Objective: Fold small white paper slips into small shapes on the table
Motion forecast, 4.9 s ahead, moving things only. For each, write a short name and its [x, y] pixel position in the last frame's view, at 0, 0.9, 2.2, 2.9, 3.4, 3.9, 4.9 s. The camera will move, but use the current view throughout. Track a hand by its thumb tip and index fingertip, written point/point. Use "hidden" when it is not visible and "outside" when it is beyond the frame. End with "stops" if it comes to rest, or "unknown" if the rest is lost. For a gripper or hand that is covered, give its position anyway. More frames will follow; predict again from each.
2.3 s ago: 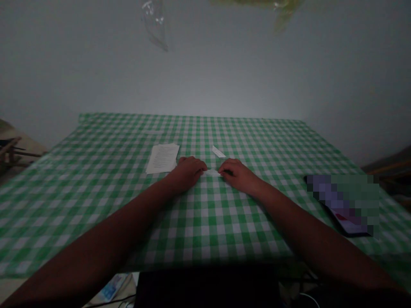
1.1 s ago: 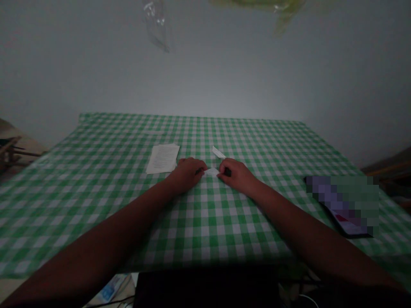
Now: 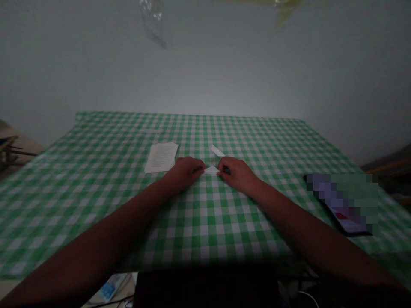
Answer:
left hand: [202, 171]/[205, 171] [200, 174]/[214, 172] [208, 182]/[218, 176] [209, 182]/[219, 175] [209, 181]/[218, 174] [209, 182]/[219, 175] [202, 174]/[201, 172]
right hand: [221, 173]/[221, 173] [219, 171]/[217, 173] [222, 174]/[220, 174] [221, 173]/[219, 175] [223, 181]/[219, 180] [227, 178]/[225, 182] [221, 182]/[217, 182]

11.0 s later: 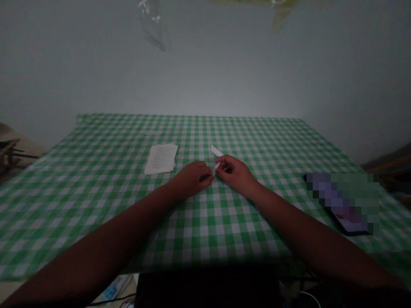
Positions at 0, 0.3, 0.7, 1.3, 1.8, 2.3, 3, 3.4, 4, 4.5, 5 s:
small folded white paper slip: [216, 169] [214, 170] [213, 174] [212, 175] [211, 176] [212, 176] [211, 177] [211, 179] [210, 181] [209, 180] [209, 178]
left hand: [213, 178]/[210, 181] [212, 178]/[212, 173] [214, 179]/[213, 172] [212, 179]/[211, 166] [207, 177]/[211, 170] [209, 177]/[211, 169] [206, 178]/[211, 171] [205, 180]/[212, 174] [204, 182]/[214, 180] stops
right hand: [216, 171]/[215, 164] [215, 172]/[212, 164] [214, 172]/[211, 161] [216, 173]/[209, 164] [217, 173]/[209, 168] [216, 173]/[209, 168] [217, 173]/[211, 171] [219, 175]/[213, 177] [214, 188]/[213, 182] [212, 186]/[212, 179] [214, 181]/[213, 179]

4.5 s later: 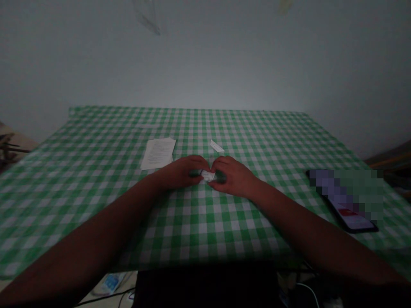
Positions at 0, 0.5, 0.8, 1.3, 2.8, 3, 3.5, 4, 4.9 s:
left hand: [203, 179]/[213, 173] [203, 180]/[213, 174] [203, 180]/[212, 175] [204, 179]/[212, 174] [205, 180]/[210, 176] [204, 180]/[211, 173] [207, 171]/[208, 173] [205, 182]/[209, 171] [205, 174]/[205, 172]
right hand: [211, 182]/[211, 175] [213, 177]/[212, 175] [215, 177]/[214, 179] [215, 177]/[213, 175] [217, 175]/[213, 178] [216, 177]/[214, 180] [212, 175]/[214, 176] stops

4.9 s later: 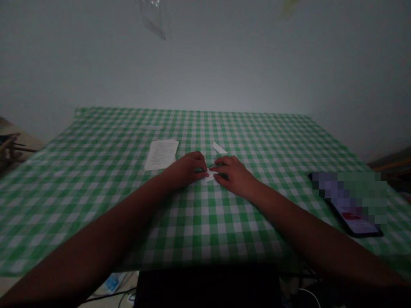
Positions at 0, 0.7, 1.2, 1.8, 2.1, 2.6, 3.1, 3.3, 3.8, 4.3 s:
left hand: [207, 175]/[207, 174] [206, 173]/[208, 174] [204, 176]/[206, 177] [208, 172]/[209, 174] [210, 167]/[207, 169] [206, 165]/[202, 165] [212, 172]/[213, 173] [212, 174]/[214, 175] [211, 178]/[213, 175] [213, 180]/[214, 178]
right hand: [215, 177]/[209, 171] [215, 176]/[209, 170] [215, 176]/[210, 169] [215, 175]/[211, 169] [211, 170]/[212, 168] [216, 175]/[212, 168] [220, 175]/[214, 169] [222, 169]/[214, 169] [228, 175]/[218, 175] [221, 180]/[215, 174]

